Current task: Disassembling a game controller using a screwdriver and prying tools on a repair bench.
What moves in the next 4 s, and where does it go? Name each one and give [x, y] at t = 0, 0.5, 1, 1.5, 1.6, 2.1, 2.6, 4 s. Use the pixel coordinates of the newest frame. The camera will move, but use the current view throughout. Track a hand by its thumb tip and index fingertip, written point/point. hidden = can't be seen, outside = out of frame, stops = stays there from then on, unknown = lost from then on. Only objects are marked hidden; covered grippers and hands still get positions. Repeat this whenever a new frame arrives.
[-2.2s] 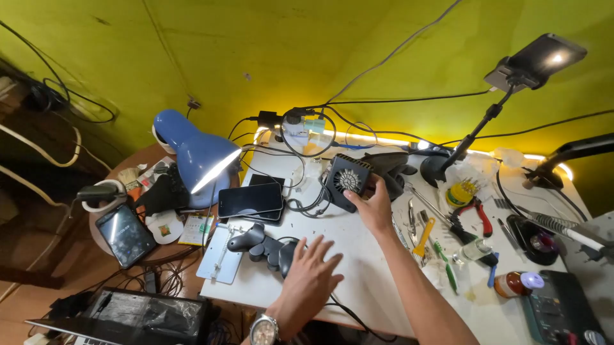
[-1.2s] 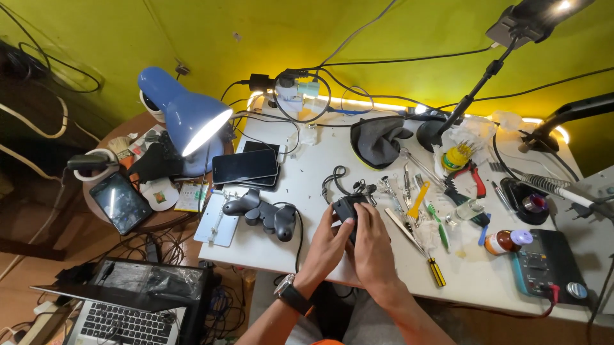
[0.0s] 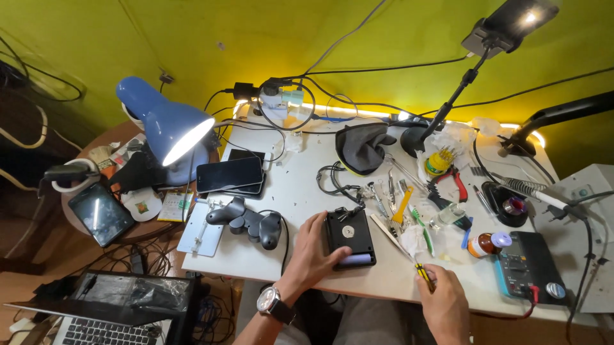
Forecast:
yellow and black handled screwdriver: [417, 266] [461, 232] [302, 187] [274, 188] [271, 189] [302, 190] [312, 194] [336, 202]
left hand: [348, 249]/[324, 212] [342, 248]/[327, 214] [309, 230]/[314, 214] [296, 223]/[305, 219] [295, 223]/[304, 220] [304, 227]/[312, 221] [307, 230]/[315, 224] [314, 233]/[323, 235]
right hand: [419, 277]/[426, 267] [480, 229]/[495, 221] [299, 171]/[307, 152] [294, 201]/[294, 200] [294, 200]/[295, 203] [357, 210]/[357, 204] [366, 247]/[363, 246] [319, 193]/[323, 182]

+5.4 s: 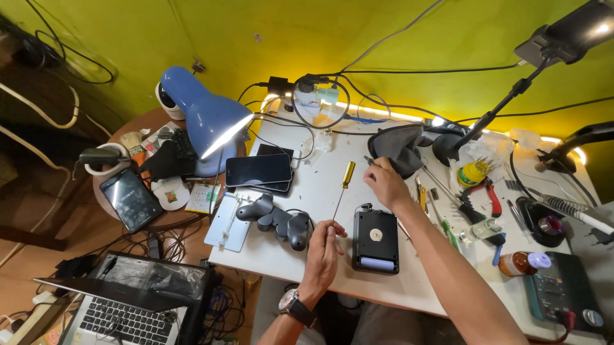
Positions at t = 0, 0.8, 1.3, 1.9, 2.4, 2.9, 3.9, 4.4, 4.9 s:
yellow and black handled screwdriver: [343, 189] [340, 189] [345, 191] [347, 190] [348, 192] [375, 204] [449, 243] [436, 236] [429, 239]
left hand: [332, 227]/[341, 232] [330, 227]/[340, 231] [332, 228]/[342, 234] [333, 228]/[343, 233] [333, 229]/[343, 234] [348, 239]/[357, 237] [399, 271]/[396, 232] [403, 266]/[397, 231] [402, 268]/[399, 239]
right hand: [365, 177]/[366, 182] [371, 182]/[373, 182] [363, 215]/[365, 216] [378, 214]/[368, 210] [364, 215]/[366, 216] [384, 223]/[398, 182] [455, 250]/[478, 226] [431, 246]/[450, 223] [421, 245]/[442, 225]

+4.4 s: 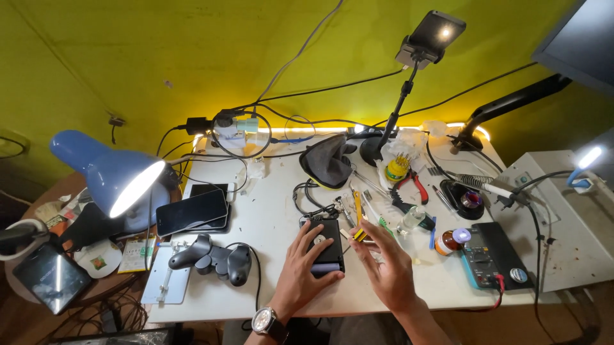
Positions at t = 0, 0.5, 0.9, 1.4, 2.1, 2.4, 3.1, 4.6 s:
yellow and black handled screwdriver: [356, 238] [351, 242] [348, 238] [347, 240] [349, 240] [342, 241] [341, 242] [348, 240]
left hand: [343, 273]/[333, 240] [343, 275]/[335, 248] [343, 251]/[339, 255] [341, 255]/[340, 255] [340, 259]/[339, 256] [340, 260]/[339, 257] [329, 254]/[328, 241] [308, 243]/[312, 233]
right hand: [355, 248]/[363, 223] [348, 249]/[357, 227] [341, 240]/[352, 220] [344, 246]/[349, 223] [346, 241]/[355, 229] [347, 250]/[344, 229] [347, 247]/[340, 224] [352, 244]/[352, 228]

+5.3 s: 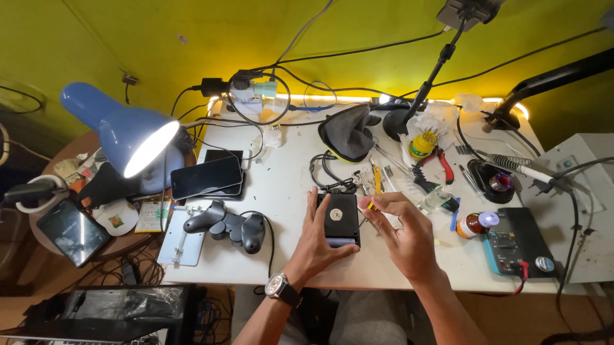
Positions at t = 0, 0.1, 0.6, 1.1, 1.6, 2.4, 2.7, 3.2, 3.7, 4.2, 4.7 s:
yellow and black handled screwdriver: [368, 210] [369, 209] [371, 212] [375, 215] [373, 192] [321, 172] [323, 175] [315, 171] [325, 177] [321, 176] [320, 175]
left hand: [361, 248]/[328, 193] [360, 251]/[326, 192] [354, 257]/[319, 188] [349, 252]/[314, 190] [352, 256]/[315, 190] [342, 238]/[316, 193] stops
right hand: [364, 212]/[371, 202] [363, 212]/[370, 203] [367, 217]/[376, 203] [374, 219]/[387, 212] [375, 196]/[390, 176] [326, 171]/[329, 148] [324, 176]/[331, 157] [320, 168]/[318, 151] [321, 177]/[325, 159] [315, 176]/[325, 157] [310, 174]/[321, 158]

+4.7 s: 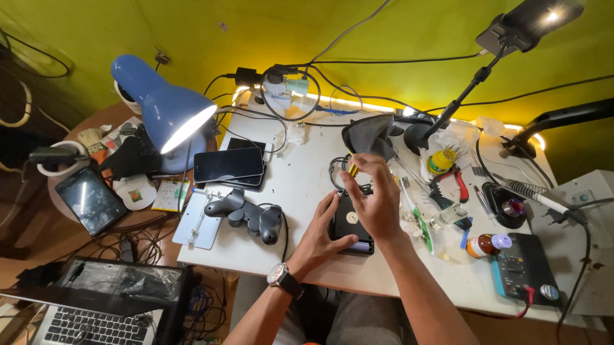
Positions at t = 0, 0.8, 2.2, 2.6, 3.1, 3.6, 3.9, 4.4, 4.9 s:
yellow and black handled screwdriver: [350, 175] [363, 175] [364, 171] [364, 168] [367, 172] [361, 172] [369, 172] [427, 210] [429, 224]
right hand: [340, 174]/[354, 159] [346, 173]/[362, 154] [350, 170]/[362, 155] [349, 168]/[362, 158] [350, 170]/[364, 157] [344, 172]/[357, 161] [351, 171]/[365, 158] [423, 202]/[440, 186] [426, 216]/[448, 200]

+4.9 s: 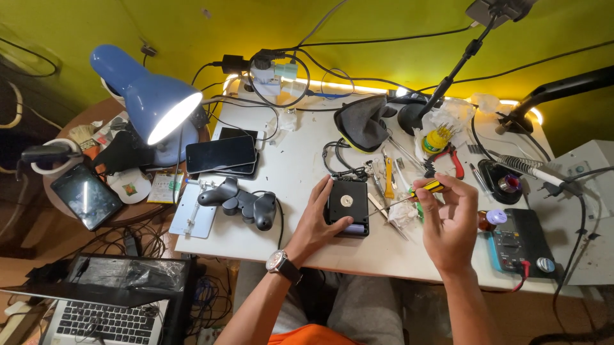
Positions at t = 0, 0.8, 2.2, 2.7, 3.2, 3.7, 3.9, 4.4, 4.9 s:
black portable fan with lanyard: [347, 207] [347, 206] [347, 207] [342, 194] [352, 189] [325, 163] [328, 162] [318, 117] [316, 107]
yellow and black handled screwdriver: [413, 195] [383, 195] [420, 206] [394, 208] [386, 239] [386, 239] [386, 239] [386, 239] hidden
left hand: [351, 220]/[330, 179] [351, 220]/[330, 178] [376, 217]/[333, 188] [337, 192]/[339, 179] [306, 163]/[350, 180] [299, 162]/[311, 140] [312, 159]/[313, 140] [322, 183]/[307, 164] [318, 201]/[315, 186]
right hand: [419, 193]/[440, 175] [387, 199]/[389, 176] [411, 178]/[427, 178] [385, 197]/[388, 182] [352, 205]/[370, 154] [390, 152]/[363, 154] [365, 137]/[356, 136] [322, 109]/[340, 101] [322, 98]/[334, 90]

